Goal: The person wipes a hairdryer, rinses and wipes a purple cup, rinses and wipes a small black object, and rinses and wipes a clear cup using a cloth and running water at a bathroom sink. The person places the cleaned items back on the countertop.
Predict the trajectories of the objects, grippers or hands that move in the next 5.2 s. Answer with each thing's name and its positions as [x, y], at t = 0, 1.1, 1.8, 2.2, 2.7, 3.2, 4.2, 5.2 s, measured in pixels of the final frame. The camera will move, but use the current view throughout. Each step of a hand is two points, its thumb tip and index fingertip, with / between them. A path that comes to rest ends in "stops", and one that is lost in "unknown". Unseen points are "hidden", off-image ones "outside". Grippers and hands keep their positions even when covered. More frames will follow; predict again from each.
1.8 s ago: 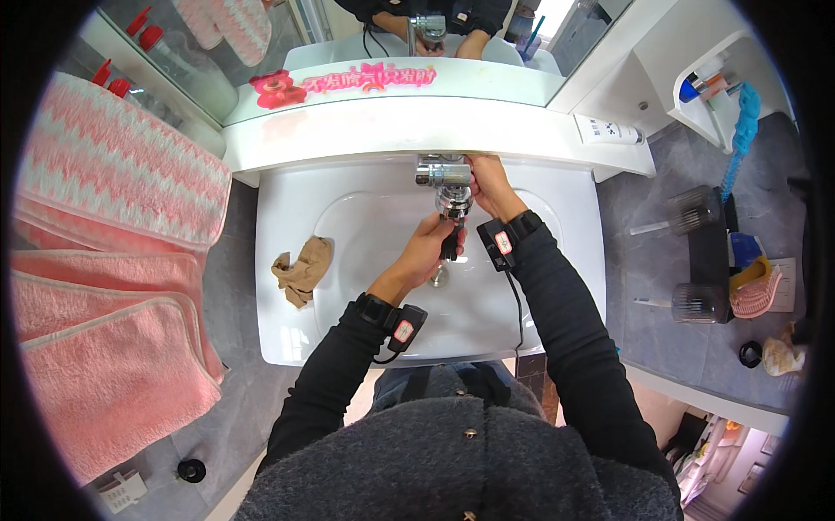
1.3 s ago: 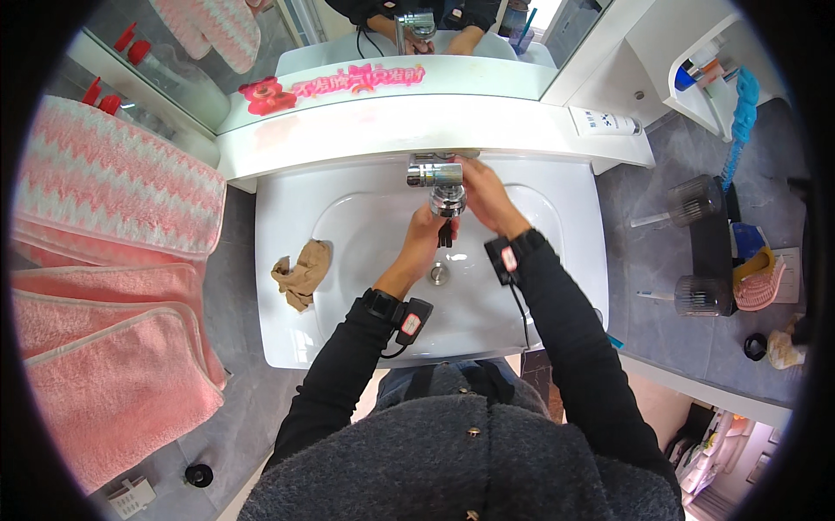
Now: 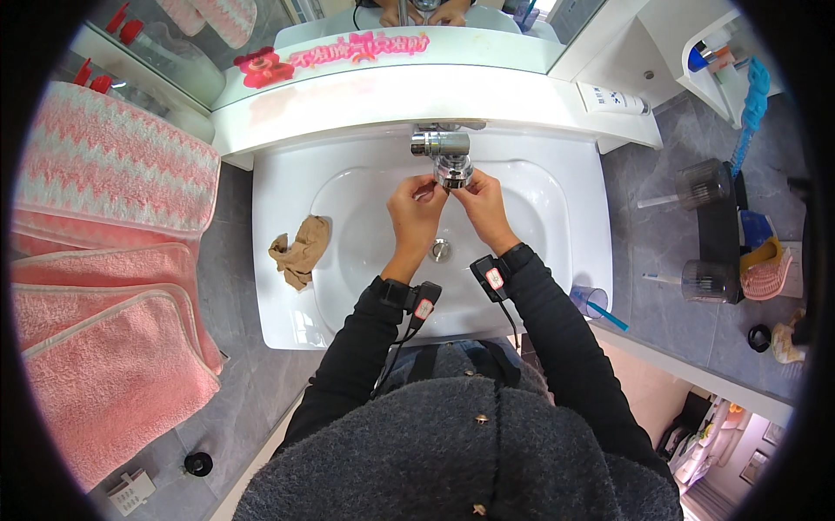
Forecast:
small dark plastic holder clip: [446, 189] [448, 203] [430, 173] [433, 190] [432, 184] [457, 191] [473, 246] [547, 261]
left hand: [441, 187]/[433, 181] [436, 184]/[435, 178] [421, 173]/[422, 157] [441, 190]/[433, 177] [447, 179]/[442, 170] [450, 200]/[448, 192] [453, 246]/[458, 234] [536, 266]/[540, 252]
right hand: [447, 186]/[443, 177] [447, 186]/[441, 181] [446, 184]/[441, 181] [449, 189]/[452, 195] [460, 171]/[457, 184] [499, 162]/[480, 128] [488, 254]/[490, 218] [572, 280]/[593, 257]

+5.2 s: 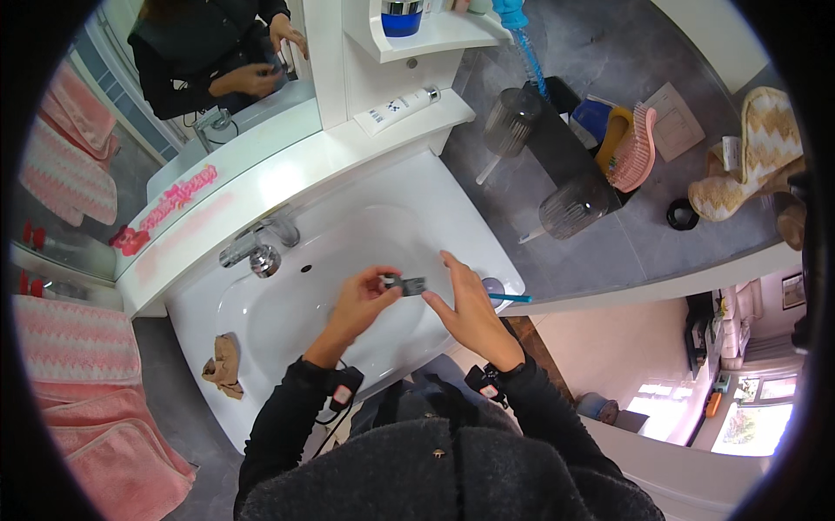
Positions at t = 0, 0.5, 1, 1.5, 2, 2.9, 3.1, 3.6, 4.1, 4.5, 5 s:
small dark plastic holder clip: [407, 285] [520, 267] [521, 265] [515, 264] [515, 265] [482, 217] [481, 208] [518, 180] [519, 179] [523, 175] [533, 165]
left hand: [397, 295]/[398, 280] [541, 176]/[540, 162] [544, 160]/[548, 168] [547, 155]/[540, 177] [557, 172]/[548, 174] [508, 247]/[505, 206] [508, 231]/[500, 200] [548, 190]/[540, 169] [552, 186]/[542, 167] stops
right hand: [430, 291]/[440, 260] [522, 281]/[519, 271] [527, 280]/[525, 276] [521, 280]/[518, 275] [519, 279]/[518, 274] [519, 219]/[517, 224] [521, 218]/[526, 204] [527, 231]/[537, 210] [570, 161]/[580, 134] [579, 165]/[581, 150] [576, 176]/[574, 162]

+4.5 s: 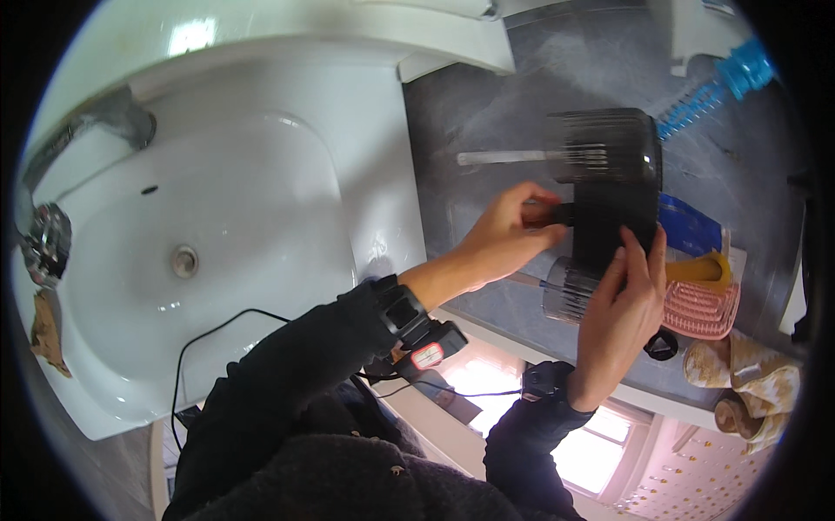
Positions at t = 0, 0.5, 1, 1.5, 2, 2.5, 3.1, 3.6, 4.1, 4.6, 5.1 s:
small dark plastic holder clip: [560, 215] [583, 214] [585, 220] stops
purple translucent cup: [382, 293] [382, 293] [382, 293] [382, 293] [387, 291] [229, 259] [187, 301] [208, 283] [213, 273] [204, 316] [218, 298]
blue toothbrush: [433, 329] [433, 329] [433, 329] [433, 329] [420, 322] [360, 287] [303, 306] [254, 279] [232, 284] [258, 347] [252, 331]
brown cloth: [48, 332] [48, 332] [48, 332] [48, 332] [48, 332] [48, 332] [48, 332] [45, 341] [158, 325] [134, 319] [144, 314]
left hand: [567, 234]/[561, 206] [561, 227]/[551, 202] [555, 227]/[543, 200] [542, 235]/[532, 216] [377, 313]/[399, 273] [222, 250]/[239, 233] [153, 286]/[198, 283] [66, 293]/[48, 283] [118, 303]/[126, 262] [132, 252]/[194, 225] [138, 247]/[173, 219]
right hand: [628, 252]/[635, 232] [614, 258]/[619, 238] [594, 262]/[610, 238] [595, 249]/[613, 233] [449, 334]/[464, 322] [401, 350]/[406, 323] [286, 324]/[290, 311] [200, 305]/[219, 260] [188, 310]/[221, 251] [205, 348]/[216, 299] [187, 375]/[233, 287]

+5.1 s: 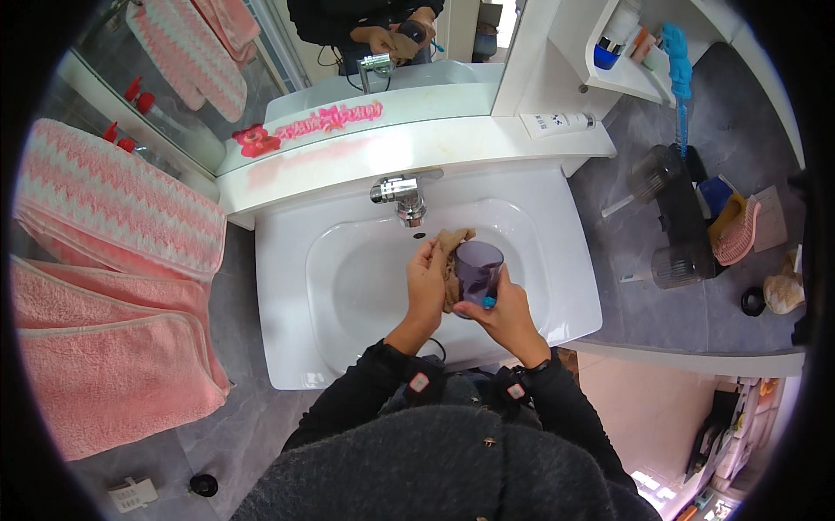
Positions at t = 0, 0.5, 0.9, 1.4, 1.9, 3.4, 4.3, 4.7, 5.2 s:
purple translucent cup: [478, 276] [483, 275] [449, 296] [503, 262] [532, 262] [514, 224] [690, 211] [666, 221] [666, 221]
blue toothbrush: [489, 303] [501, 293] [470, 315] [480, 330] [543, 320] [644, 235] stops
brown cloth: [450, 258] [444, 257] [406, 249] [309, 279] [324, 299] stops
left hand: [441, 240]/[457, 235] [452, 255]/[471, 252] [411, 246]/[414, 236] [337, 290]/[319, 274] [509, 292]/[533, 241] [503, 245]/[486, 197] [676, 230]/[693, 203] [656, 221]/[673, 178] [655, 189]/[656, 150]
right hand: [452, 305]/[487, 271] [471, 284]/[485, 269] [440, 310]/[455, 289] [536, 257]/[486, 264] [549, 266]/[515, 274] [603, 236]/[603, 235] [554, 274]/[555, 268] [551, 274]/[547, 272] [598, 263]/[608, 242]

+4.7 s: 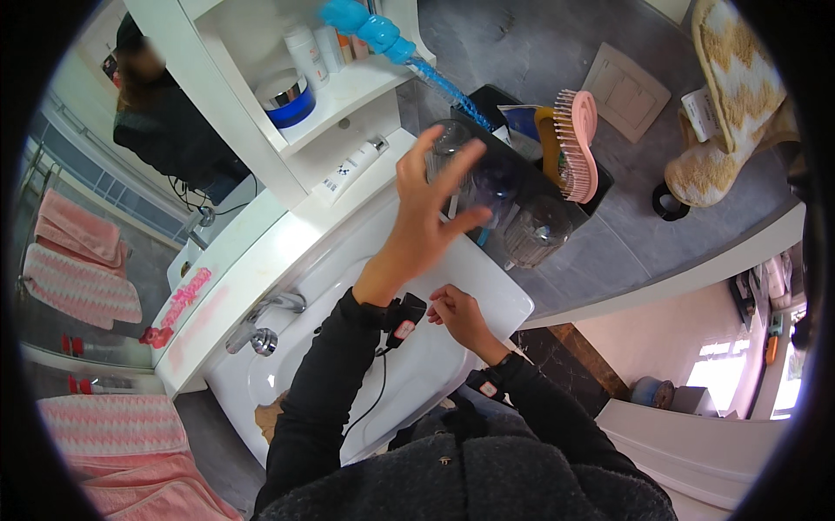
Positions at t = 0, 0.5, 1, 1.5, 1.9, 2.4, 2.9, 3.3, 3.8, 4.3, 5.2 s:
clear gray ribbed cup: [449, 146] [448, 143] [371, 205] [401, 300] [367, 353] [334, 389] [332, 384] [299, 378] [304, 384] [324, 386] [323, 408]
left hand: [479, 205]/[465, 148] [467, 167]/[448, 123] [357, 203]/[357, 179] [406, 336]/[361, 276] [394, 355]/[355, 301] [355, 391]/[294, 347] [344, 404]/[298, 368] [296, 386]/[281, 370] [303, 382]/[272, 365] [341, 406]/[293, 379] [313, 422]/[334, 391]
right hand: [436, 302]/[433, 301] [443, 288]/[436, 265] [433, 291]/[446, 242] [408, 325]/[432, 235] [356, 387]/[367, 321] [322, 430]/[333, 354] [318, 388]/[324, 337] [314, 389]/[318, 387] [308, 405]/[298, 394] [326, 370]/[341, 395] [324, 410]/[337, 413]

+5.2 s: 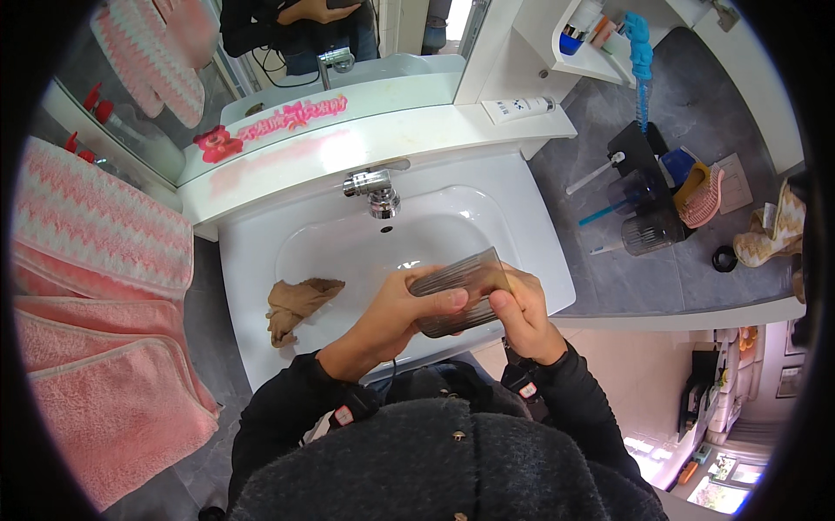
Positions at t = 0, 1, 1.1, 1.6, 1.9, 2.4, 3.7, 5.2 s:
clear gray ribbed cup: [459, 293] [455, 281] [437, 306] [440, 289] [421, 275] [392, 242] [410, 282] [410, 264]
left hand: [462, 302]/[469, 281] [461, 317]/[455, 260] [446, 341]/[459, 299] [421, 325]/[423, 285] [418, 306]/[407, 264] [373, 217]/[397, 228] [410, 304]/[400, 280] [399, 282]/[398, 256]
right hand: [488, 289]/[476, 302] [458, 276]/[460, 297] [479, 300]/[469, 277] [438, 288]/[443, 257] [421, 251]/[426, 247] [390, 158]/[398, 180] [414, 260]/[413, 262] [413, 262]/[414, 256]

